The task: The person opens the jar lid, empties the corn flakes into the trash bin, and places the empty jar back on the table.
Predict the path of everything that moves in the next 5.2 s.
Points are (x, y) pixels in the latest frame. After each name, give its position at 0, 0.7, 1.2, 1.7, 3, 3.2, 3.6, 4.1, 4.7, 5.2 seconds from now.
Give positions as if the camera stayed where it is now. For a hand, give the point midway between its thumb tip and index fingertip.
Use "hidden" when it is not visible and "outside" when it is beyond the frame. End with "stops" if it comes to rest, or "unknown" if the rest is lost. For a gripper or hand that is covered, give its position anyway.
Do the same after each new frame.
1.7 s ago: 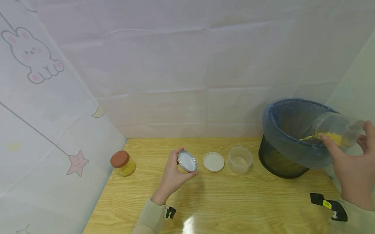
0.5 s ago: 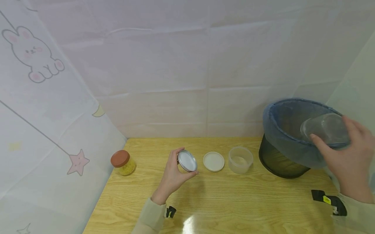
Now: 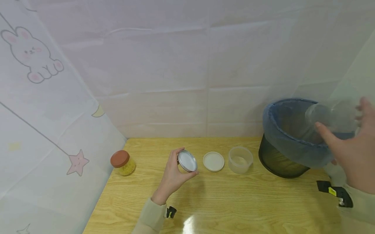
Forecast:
small clear plastic jar: (332, 117) (329, 120) (321, 124) (323, 124) (296, 126) (283, 128) (254, 140) (222, 153) (199, 170) (193, 169)
silver metal lid: (187, 161) (188, 161) (188, 161) (187, 160) (183, 159) (183, 159) (180, 158) (175, 159) (172, 168) (170, 167)
right hand: (344, 115) (343, 114) (334, 119) (332, 121) (300, 126) (286, 130) (258, 142) (227, 154) (204, 171) (198, 169)

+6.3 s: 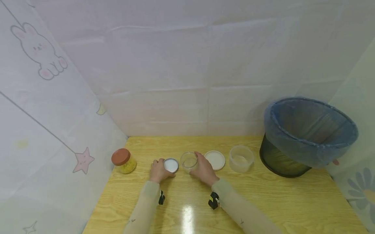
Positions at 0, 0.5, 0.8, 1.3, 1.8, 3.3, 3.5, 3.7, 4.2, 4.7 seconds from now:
large clear jar of corn flakes: (127, 164) (127, 164) (127, 164) (127, 164) (127, 164) (127, 166) (128, 165) (130, 167) (132, 168) (134, 160)
reddish-brown lid: (121, 157) (121, 157) (121, 157) (121, 157) (121, 157) (121, 154) (122, 154) (124, 156) (126, 157) (127, 150)
left hand: (173, 169) (173, 168) (171, 166) (173, 159) (167, 157) (123, 153) (124, 154) (126, 158) (129, 159) (132, 151)
right hand: (196, 163) (197, 162) (198, 160) (200, 156) (197, 163) (182, 175) (182, 175) (184, 175) (185, 174) (187, 172)

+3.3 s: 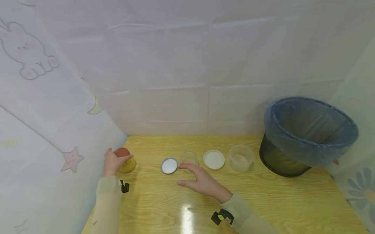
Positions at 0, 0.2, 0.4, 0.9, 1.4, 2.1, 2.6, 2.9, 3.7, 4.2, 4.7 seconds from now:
large clear jar of corn flakes: (127, 165) (128, 165) (130, 167) (132, 167) (134, 160) (149, 154) (167, 158) (179, 161) (198, 169) stops
reddish-brown lid: (121, 154) (122, 154) (124, 156) (126, 157) (127, 150) (143, 145) (159, 148) (172, 152) (190, 163) stops
left hand: (123, 152) (124, 154) (126, 157) (129, 159) (132, 151) (149, 146) (168, 149) (180, 154) (200, 166) (202, 164) (203, 162)
right hand: (182, 175) (182, 175) (183, 174) (184, 174) (187, 171) (187, 169) (187, 167) (187, 167) (192, 171) (193, 169) (194, 169)

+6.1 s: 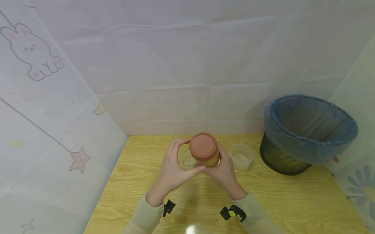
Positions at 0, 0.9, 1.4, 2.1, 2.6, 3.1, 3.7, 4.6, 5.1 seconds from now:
reddish-brown lid: (203, 146) (196, 154) (203, 150) (201, 151) (198, 154) (202, 152) (199, 155) (205, 152) (199, 157)
left hand: (202, 154) (208, 155) (205, 154) (206, 153) (209, 154) (205, 156) (208, 155) (203, 156) (210, 157)
right hand: (205, 156) (199, 162) (205, 158) (203, 160) (201, 163) (205, 161) (202, 164) (206, 161) (202, 166)

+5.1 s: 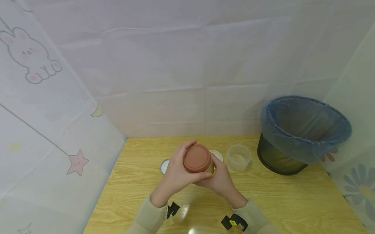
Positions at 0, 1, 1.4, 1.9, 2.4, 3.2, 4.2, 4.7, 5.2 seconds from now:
large clear jar of corn flakes: (203, 164) (204, 164) (205, 164) (205, 162) (209, 158) (232, 148) (301, 128) (325, 123) (333, 125)
reddish-brown lid: (197, 158) (198, 158) (196, 155) (186, 150) (179, 152) (177, 156) (175, 159) stops
left hand: (207, 157) (207, 157) (208, 156) (198, 152) (191, 152) (187, 156) (184, 159) stops
right hand: (200, 167) (201, 166) (201, 166) (203, 165) (209, 161) (233, 151) (299, 130) (327, 125) (339, 126)

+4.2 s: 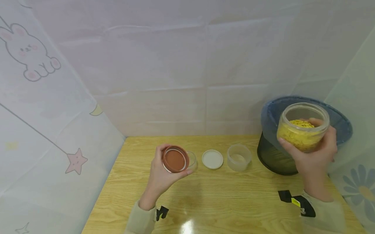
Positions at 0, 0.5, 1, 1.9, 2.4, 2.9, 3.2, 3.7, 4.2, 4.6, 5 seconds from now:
large clear jar of corn flakes: (302, 128) (327, 123) (334, 126) (347, 130) (347, 132) (343, 132) stops
right hand: (300, 130) (328, 126) (340, 127) (362, 133) (365, 135) (353, 133) (363, 134) (365, 134) (369, 135) (369, 135) (364, 134)

